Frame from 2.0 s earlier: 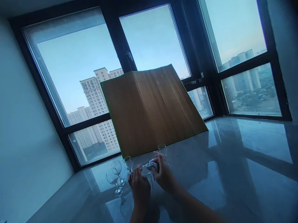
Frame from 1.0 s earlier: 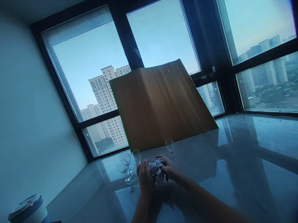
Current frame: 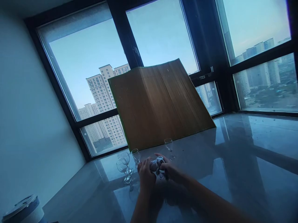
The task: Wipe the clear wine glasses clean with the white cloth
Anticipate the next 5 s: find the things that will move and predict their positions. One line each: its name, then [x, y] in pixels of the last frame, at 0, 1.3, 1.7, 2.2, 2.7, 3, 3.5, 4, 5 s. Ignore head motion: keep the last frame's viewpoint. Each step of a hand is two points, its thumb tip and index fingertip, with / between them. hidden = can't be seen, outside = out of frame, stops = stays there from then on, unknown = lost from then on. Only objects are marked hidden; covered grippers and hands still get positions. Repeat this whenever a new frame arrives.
white cloth: [158, 167] [161, 158] [161, 160] [160, 162] [160, 169] [160, 172] [164, 178] [167, 182] [167, 182]
clear wine glass: [151, 166] [151, 162] [144, 159] [144, 157] [144, 158] [147, 157] [153, 158] [155, 156] [173, 151]
left hand: [150, 169]/[152, 159] [151, 169]/[151, 159] [150, 161]/[143, 158] [148, 159]/[142, 156] [148, 160]/[141, 157] [151, 161]/[144, 156] [157, 161]/[151, 155] [154, 158]/[155, 155] [147, 159]/[150, 161]
right hand: [161, 167]/[156, 154] [159, 162]/[158, 149] [159, 166]/[158, 150] [155, 169]/[155, 151] [158, 170]/[154, 153] [157, 177]/[152, 154] [154, 167]/[156, 150] [159, 159]/[161, 147] [171, 152]/[179, 146]

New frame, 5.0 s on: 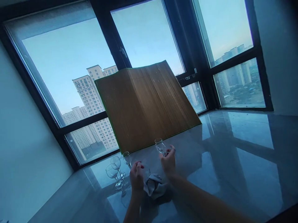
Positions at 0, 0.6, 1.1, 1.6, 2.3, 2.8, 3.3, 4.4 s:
white cloth: [155, 186] [155, 186] [155, 186] [155, 186] [152, 183] [150, 181] [147, 176] [150, 165]
clear wine glass: [113, 174] [113, 174] [112, 173] [121, 168] [128, 165] [131, 165] [130, 165] [141, 165]
left hand: [138, 163]/[141, 164] [113, 175]/[107, 182] [117, 172]/[110, 179] [126, 167]/[120, 169] [130, 167]/[124, 166] [132, 167]/[126, 166] [132, 167]/[127, 165] [141, 171]/[140, 161]
right hand: [161, 153]/[169, 145] [162, 153]/[170, 146] [163, 153]/[168, 146] [159, 156]/[158, 143] unknown

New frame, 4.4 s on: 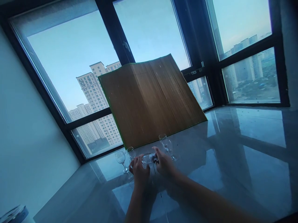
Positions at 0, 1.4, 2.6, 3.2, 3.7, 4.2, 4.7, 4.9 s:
white cloth: [155, 159] [150, 163] [150, 162] [151, 160] [151, 159] [152, 157] stops
clear wine glass: [146, 160] [145, 162] [145, 162] [146, 161] [145, 160] [144, 159] [137, 158] [138, 158]
left hand: [145, 165]/[144, 156] [145, 167]/[146, 156] [148, 168]/[147, 156] [148, 169]/[147, 156] [148, 169]/[147, 156] [148, 165]/[144, 154] [142, 156]/[138, 156] [139, 155]/[140, 158]
right hand: [158, 160]/[152, 148] [149, 170]/[149, 149] [149, 167]/[147, 151] [152, 158]/[150, 149] [152, 156]/[152, 147] [153, 153]/[154, 144] [154, 154]/[155, 145] [155, 158]/[153, 148]

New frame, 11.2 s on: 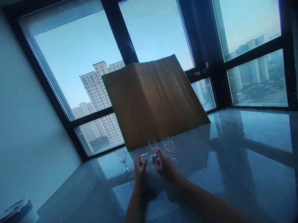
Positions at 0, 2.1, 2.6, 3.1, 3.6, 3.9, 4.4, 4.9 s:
white cloth: [155, 159] hidden [149, 169] [148, 166] [148, 165] [148, 168] [150, 170] [151, 166]
clear wine glass: [145, 159] [141, 166] [141, 166] [142, 164] stops
left hand: [146, 158]/[144, 156] [140, 160]/[142, 164] [141, 161]/[143, 165] [141, 160]/[143, 163] [140, 159]/[143, 163] [140, 159]/[143, 164] [143, 158]/[147, 165] [143, 157]/[147, 164]

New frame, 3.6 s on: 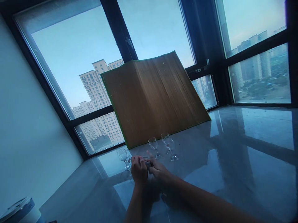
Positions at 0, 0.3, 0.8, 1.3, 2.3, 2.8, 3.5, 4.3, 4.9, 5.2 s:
white cloth: [148, 164] [148, 166] [150, 168] [151, 164] [150, 164] [149, 163] [152, 159] stops
clear wine glass: [142, 162] [142, 163] [142, 163] [144, 163] [144, 163] [143, 164] [136, 162] [138, 161] [137, 160] [142, 156]
left hand: [140, 158]/[143, 161] [140, 157]/[143, 162] [143, 156]/[147, 163] [143, 156]/[147, 162] [143, 155]/[146, 162] [142, 154]/[146, 161] [133, 158]/[139, 159] [136, 157]/[139, 160] [132, 160]/[139, 159] [136, 155]/[144, 157]
right hand: [148, 169]/[144, 151] [149, 175]/[144, 152] [152, 176]/[144, 155] [147, 171]/[144, 156] [148, 161]/[148, 153] [150, 159]/[148, 152] [154, 155]/[153, 150] [158, 154]/[156, 150] stops

